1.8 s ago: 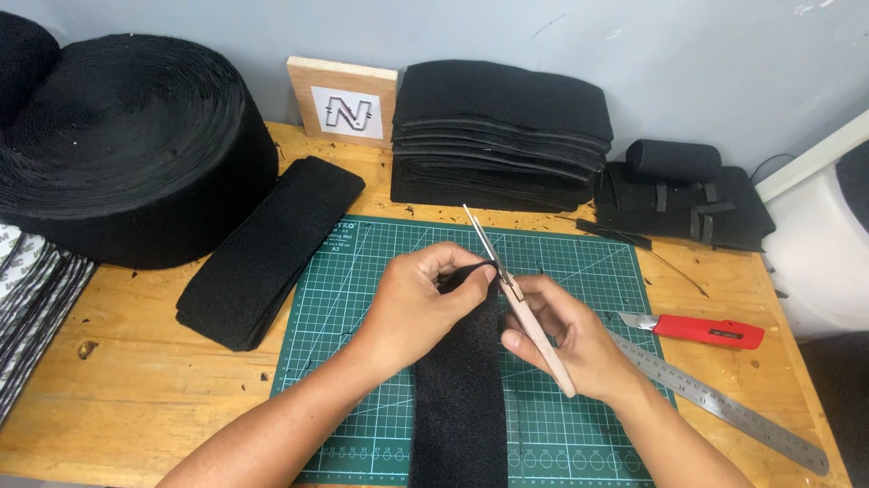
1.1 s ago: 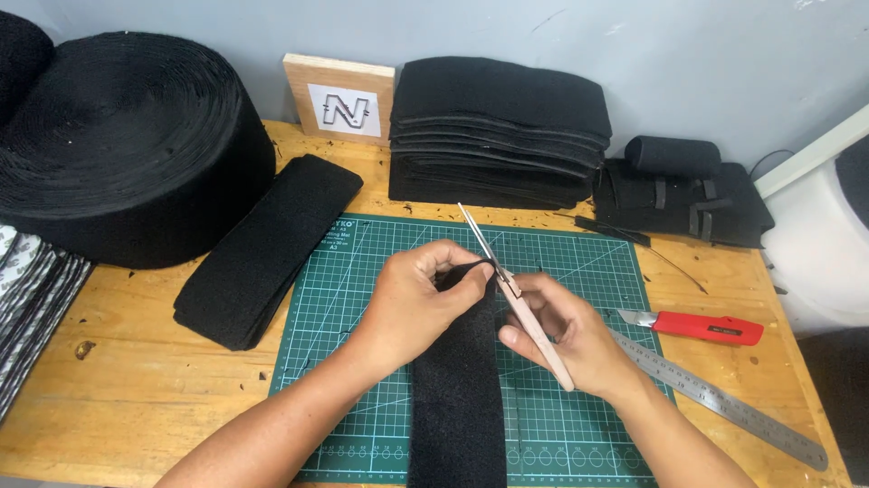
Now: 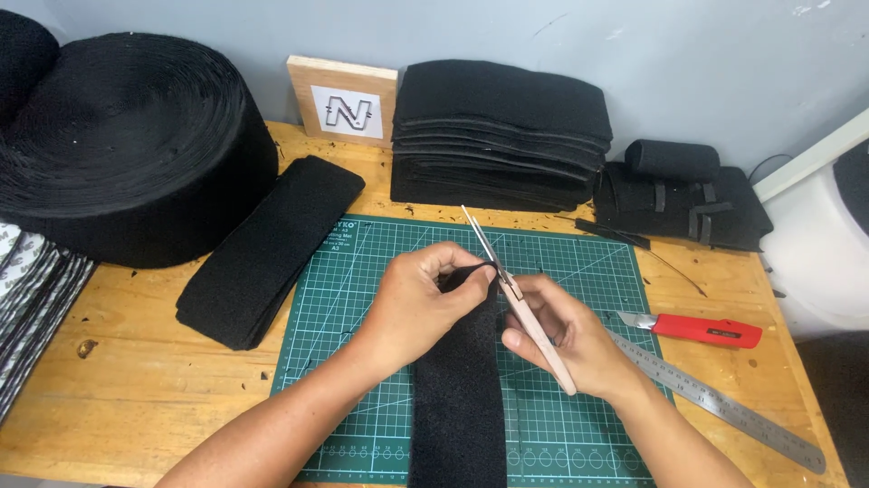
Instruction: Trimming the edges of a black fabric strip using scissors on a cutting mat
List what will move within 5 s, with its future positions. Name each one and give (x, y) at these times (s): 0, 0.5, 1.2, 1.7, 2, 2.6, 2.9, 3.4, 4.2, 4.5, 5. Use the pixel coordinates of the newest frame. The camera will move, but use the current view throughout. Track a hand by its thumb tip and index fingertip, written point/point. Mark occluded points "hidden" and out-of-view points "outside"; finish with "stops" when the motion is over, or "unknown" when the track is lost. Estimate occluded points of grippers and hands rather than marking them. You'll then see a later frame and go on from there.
pink-handled scissors: (513, 290) (513, 290) (547, 268) (574, 257) (616, 238) (627, 239) (597, 247) (599, 252) (597, 239) (648, 221) (562, 248)
black fabric strip: (458, 386) (457, 387) (512, 379) (522, 361) (520, 332) (504, 343) (463, 347) (452, 357) (460, 346) (498, 317) (435, 209)
left hand: (490, 273)/(493, 269) (489, 274)/(493, 268) (494, 277)/(501, 264) (493, 275)/(498, 229) (474, 264)/(483, 259) (484, 257)/(496, 252) (491, 260)/(502, 242) (486, 270)/(494, 231) (478, 259)/(480, 237) (494, 294)/(496, 291) (421, 192)/(427, 190)
right hand: (502, 336)/(498, 292) (503, 335)/(500, 290) (516, 316)/(522, 272) (528, 303)/(552, 261) (555, 276)/(588, 246) (564, 276)/(599, 237) (548, 286)/(578, 244) (546, 292)/(573, 249) (548, 284)/(576, 249) (580, 257)/(610, 227) (523, 290)/(536, 251)

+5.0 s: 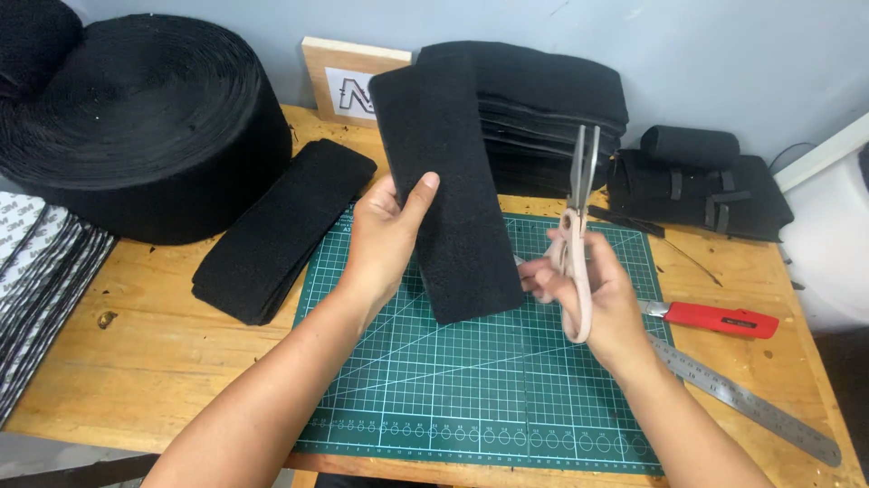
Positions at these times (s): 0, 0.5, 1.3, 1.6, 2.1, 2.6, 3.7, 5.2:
pink-handled scissors: (574, 230) (572, 234) (559, 249) (627, 218) (578, 249) (562, 262) (535, 274) (528, 275)
black fabric strip: (447, 190) (449, 185) (478, 361) (492, 313) (494, 350) (481, 353) (469, 344) (472, 344)
left hand: (433, 172)/(439, 170) (436, 174)/(443, 173) (506, 344)/(507, 321) (495, 251)/(497, 256) (514, 267)/(517, 246) (511, 273)/(506, 257) (500, 242)/(500, 226) (502, 242)/(497, 234)
right hand: (533, 272)/(548, 234) (537, 280)/(556, 238) (535, 293)/(550, 240) (569, 265)/(596, 215) (536, 295)/(559, 238) (526, 301)/(548, 249) (519, 319)/(516, 264) (513, 324)/(508, 282)

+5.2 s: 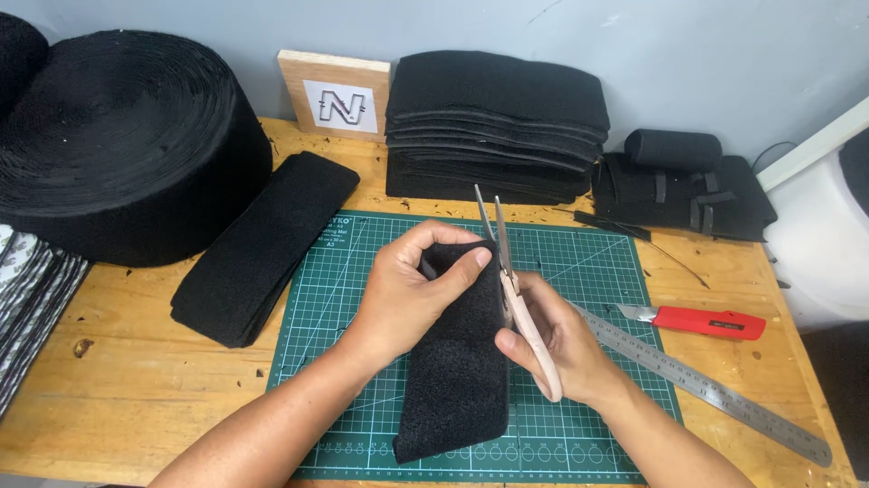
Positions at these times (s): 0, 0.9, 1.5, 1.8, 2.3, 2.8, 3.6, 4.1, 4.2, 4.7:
pink-handled scissors: (512, 287) (509, 284) (510, 284) (510, 285) (535, 270) (606, 236) (595, 238) (604, 246) (583, 255) (530, 265)
black fabric strip: (456, 361) (455, 360) (457, 360) (458, 360) (464, 361) (502, 333) (495, 337) (475, 354) (458, 350) (443, 365)
left hand: (484, 256)/(479, 248) (481, 254)/(478, 246) (481, 254)/(478, 248) (481, 255)/(479, 249) (483, 256)/(482, 239) (476, 258)/(488, 229) (462, 246)/(479, 240) (483, 269)/(500, 255) (476, 261)/(489, 248) (483, 264)/(491, 261)
right hand: (498, 339)/(492, 294) (496, 333)/(494, 295) (496, 331)/(494, 294) (498, 333)/(493, 295) (499, 314)/(506, 266) (546, 274)/(574, 235) (545, 278)/(573, 244) (544, 285)/(572, 238) (534, 294)/(560, 247) (503, 312)/(511, 267)

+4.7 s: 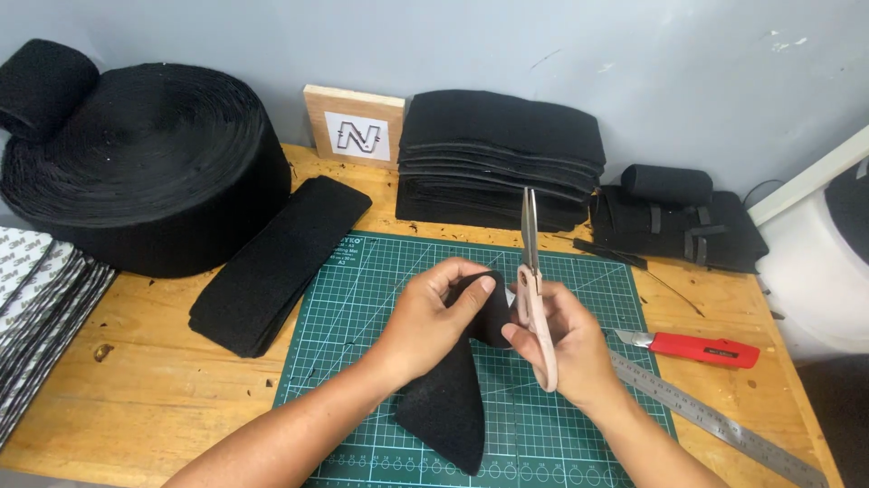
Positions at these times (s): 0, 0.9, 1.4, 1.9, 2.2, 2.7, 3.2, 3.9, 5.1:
pink-handled scissors: (532, 287) (523, 315) (522, 320) (517, 321) (515, 320) (514, 320) (514, 319) (550, 278) (578, 255)
black fabric strip: (448, 380) (418, 380) (412, 386) (408, 387) (408, 386) (407, 387) (402, 388) (439, 359) (466, 326)
left hand: (488, 284)/(495, 282) (487, 290)/(498, 293) (488, 300)/(491, 306) (485, 299)/(493, 302) (490, 298)/(490, 298) (486, 299)/(484, 300) (485, 297)/(485, 297) (479, 255)/(482, 242) (456, 243)/(460, 244)
right hand: (506, 332)/(514, 289) (521, 365)/(508, 313) (520, 369)/(505, 315) (515, 370)/(504, 323) (512, 367)/(502, 325) (507, 365)/(500, 328) (512, 362)/(507, 328) (524, 327)/(534, 279) (540, 290)/(563, 255)

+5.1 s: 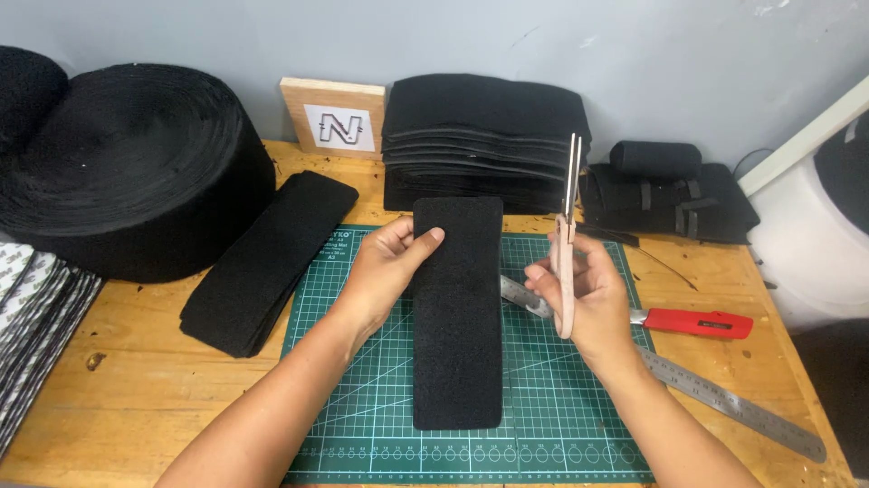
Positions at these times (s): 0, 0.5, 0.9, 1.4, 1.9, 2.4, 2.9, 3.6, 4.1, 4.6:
pink-handled scissors: (566, 236) (571, 249) (540, 264) (529, 268) (514, 289) (506, 294) stops
black fabric strip: (458, 313) (475, 368) (462, 376) (454, 367) (447, 366) stops
left hand: (443, 231)/(447, 232) (490, 286)/(488, 274) (484, 278)/(488, 275) (477, 272)/(472, 257) stops
right hand: (530, 273)/(552, 236) (527, 289)/(548, 250) (507, 304)/(526, 263) (507, 312)/(508, 269) (503, 336)/(492, 291) (500, 341)/(489, 295) stops

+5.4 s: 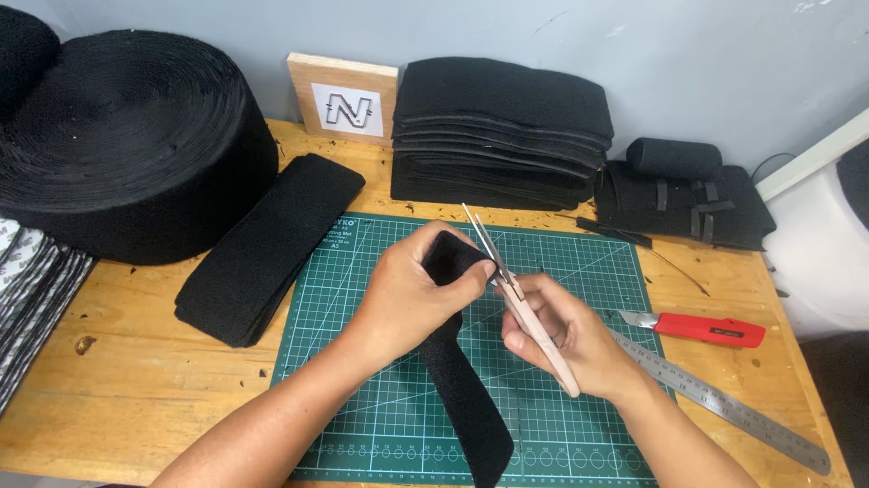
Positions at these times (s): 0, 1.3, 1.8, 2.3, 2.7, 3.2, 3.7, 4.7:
pink-handled scissors: (513, 291) (512, 291) (542, 264) (561, 248) (551, 249) (587, 231) (593, 229) (593, 226)
black fabric strip: (452, 369) (450, 369) (463, 363) (474, 375) (474, 377) (491, 356) (489, 351) (491, 288)
left hand: (492, 264)/(480, 252) (489, 264)/(478, 253) (481, 250)/(485, 240) (497, 276)/(501, 260) (499, 280)/(504, 262) (485, 269)/(493, 260) (466, 262)/(477, 257) (468, 253)/(473, 240)
right hand: (503, 337)/(496, 294) (502, 335)/(499, 294) (508, 306)/(522, 264) (522, 288)/(540, 246) (521, 290)/(540, 246) (548, 269)/(575, 232) (545, 265)/(579, 227) (545, 262)/(576, 228)

